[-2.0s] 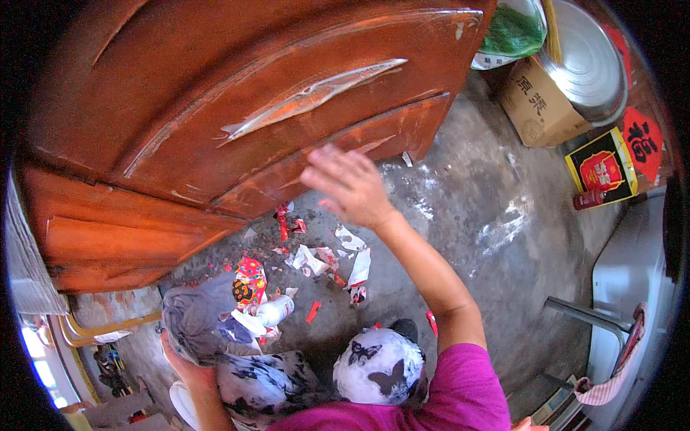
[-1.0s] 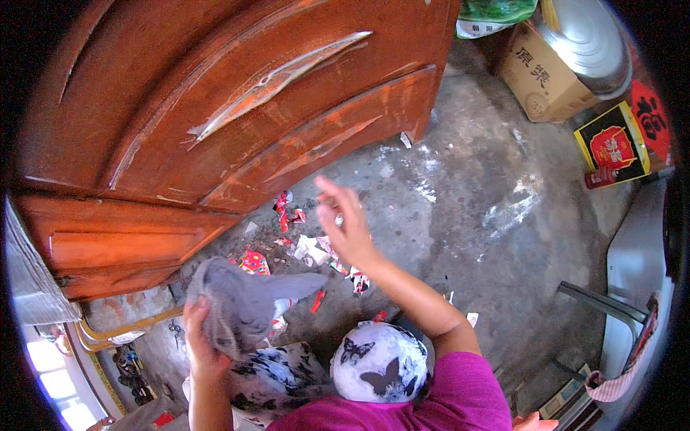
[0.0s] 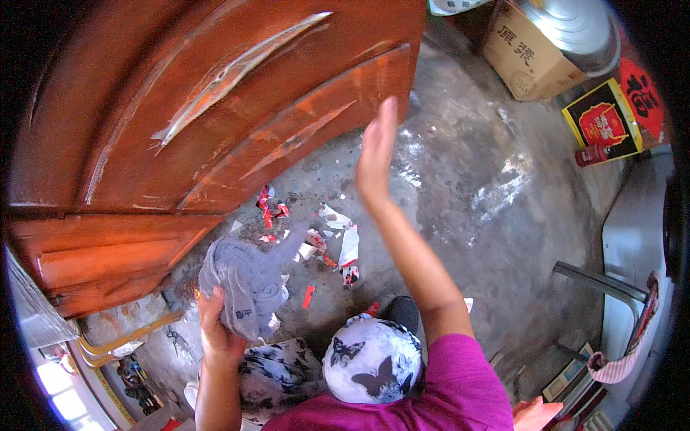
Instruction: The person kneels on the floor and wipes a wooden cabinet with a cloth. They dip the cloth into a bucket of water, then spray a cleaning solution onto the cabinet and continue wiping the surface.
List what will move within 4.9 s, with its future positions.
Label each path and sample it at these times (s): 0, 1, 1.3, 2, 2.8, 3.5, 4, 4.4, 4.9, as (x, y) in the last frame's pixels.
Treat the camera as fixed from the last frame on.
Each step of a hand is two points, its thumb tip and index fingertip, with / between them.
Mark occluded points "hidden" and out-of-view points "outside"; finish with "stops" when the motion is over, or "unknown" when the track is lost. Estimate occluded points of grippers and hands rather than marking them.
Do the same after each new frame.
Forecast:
grey cleaning cloth: (244, 282) (239, 282) (238, 283) (301, 246) hidden hidden hidden hidden hidden
left hand: (214, 287)/(225, 262) (210, 278)/(224, 259) (209, 280)/(226, 261) (302, 291)/(273, 232) (256, 272)/(259, 250) (259, 277)/(264, 260) (257, 299)/(263, 271) (122, 273)/(84, 270) (165, 287)/(144, 266)
right hand: (369, 126)/(386, 101) (396, 83)/(418, 64) (394, 96)/(410, 87) (299, 231)/(286, 202) unknown

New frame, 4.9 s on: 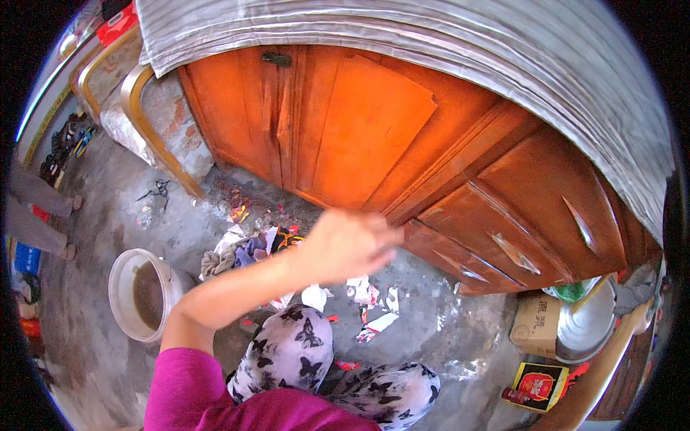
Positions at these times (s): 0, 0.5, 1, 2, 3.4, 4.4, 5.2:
grey cleaning cloth: (636, 294) (635, 349) (599, 256) (598, 271) (533, 181) (585, 231) (615, 239)
grey striped cover sheet: (464, 34) (464, 34) (464, 34) (464, 34) (464, 34) outside outside
left hand: (390, 255)/(403, 230) (380, 347)/(386, 341) (400, 337)/(422, 323) outside/(477, 407) (442, 250)/(473, 237) (508, 28)/(562, 21) (487, 13)/(557, 17)

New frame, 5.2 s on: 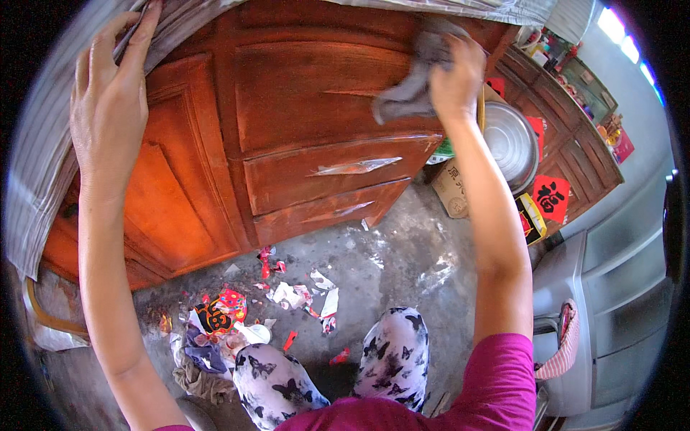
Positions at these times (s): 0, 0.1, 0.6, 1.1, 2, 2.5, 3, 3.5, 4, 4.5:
grey cleaning cloth: (423, 70) (459, 78) (458, 82) (435, 58) (493, 49) (469, 75) (367, 56) outside (293, 12) (261, 44)
grey striped cover sheet: (65, 92) (65, 91) (49, 91) hidden hidden hidden hidden hidden hidden (50, 108)
left hand: (129, 58)/(163, 2) (127, 61)/(163, 4) outside unknown
right hand: (438, 62)/(439, 34) (462, 71)/(474, 51) (458, 61)/(467, 41) (448, 46)/(457, 23) (487, 55)/(501, 48) (467, 51)/(488, 42) (388, 31)/(407, 7) (290, 10)/outside (308, 20)/outside (276, 36)/(275, 9)

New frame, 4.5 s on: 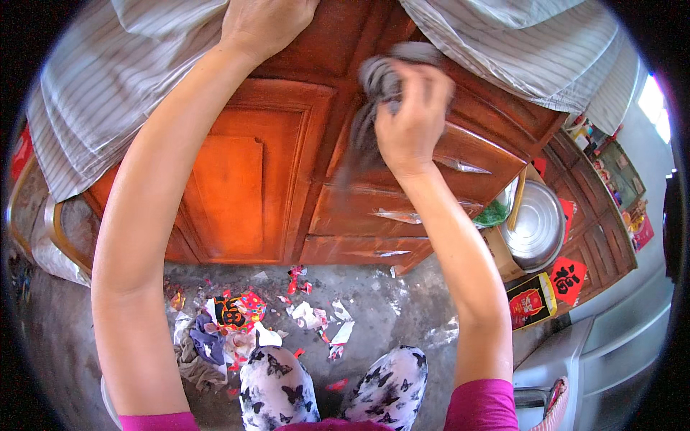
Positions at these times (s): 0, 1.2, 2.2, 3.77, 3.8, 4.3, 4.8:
grey cleaning cloth: (377, 95) (358, 110) (387, 19) (343, 37) (340, 43) (337, 77) (285, 81)
grey striped cover sheet: (140, 54) (150, 35) (148, 57) outside outside outside outside
left hand: outside outside outside outside outside (253, 72)/(283, 48) (121, 44)/(124, 36)
right hand: (389, 92)/(397, 70) (381, 89)/(372, 69) outside (379, 26)/outside (360, 35)/(343, 6) (340, 69)/(344, 34) (305, 72)/(280, 59)

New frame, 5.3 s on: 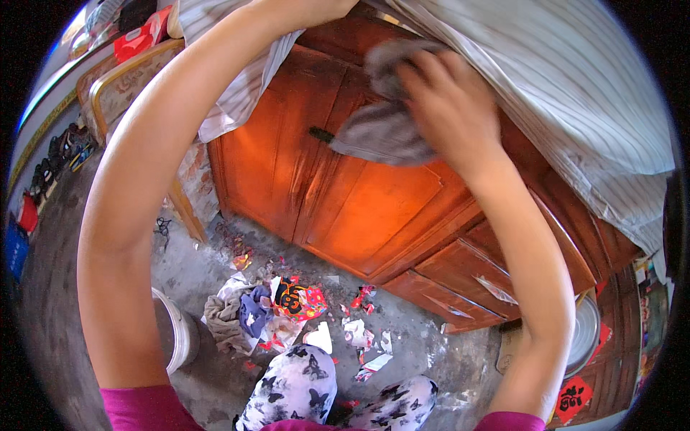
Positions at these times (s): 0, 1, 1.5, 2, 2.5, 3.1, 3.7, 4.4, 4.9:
grey cleaning cloth: (388, 102) (424, 134) (280, 49) (277, 37) (273, 59) (298, 79) (217, 86) (343, 82) (232, 93)
grey striped cover sheet: (512, 59) (428, 35) outside outside outside outside (450, 10) (441, 3) (439, 18)
left hand: outside (257, 51)/(244, 36) outside outside outside outside outside outside outside
right hand: (421, 98)/(409, 74) (442, 110)/(423, 75) (288, 42)/(272, 32) (289, 42)/(279, 32) (280, 62)/(274, 52) (308, 84)/(302, 70) (214, 43)/(216, 36) (353, 85)/(343, 72) (216, 104)/(216, 97)

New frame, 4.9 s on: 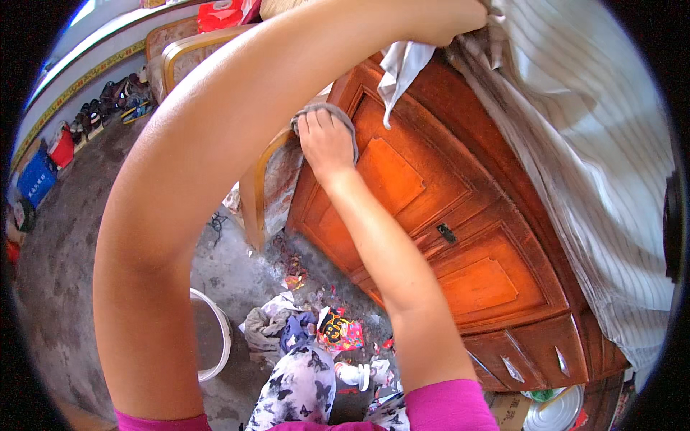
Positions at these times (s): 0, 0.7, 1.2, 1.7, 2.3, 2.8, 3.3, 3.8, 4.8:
grey cleaning cloth: (323, 116) (359, 148) (483, 208) (529, 273) (502, 223) (559, 341) (550, 316) (562, 383) (516, 353)
grey striped cover sheet: (571, 140) (586, 190) (582, 207) (591, 187) (579, 204) (553, 207) (556, 215) (586, 266) (586, 266)
left hand: (457, 29)/(459, 26) (440, 45)/(428, 36) (415, 23)/(410, 11) (415, 17)/(426, 9) (406, 26)/outside (356, 56)/(314, 22) (386, 132)/(347, 86) (432, 374)/(449, 372) (401, 416)/(410, 417)
right hand: (302, 125)/(303, 115) (348, 168)/(345, 159) (488, 223)/(493, 215) (535, 287)/(546, 271) (503, 239)/(506, 231) (559, 346)/(573, 341) (551, 325)/(554, 325) (556, 379)/(568, 391) (506, 357)/(516, 359)

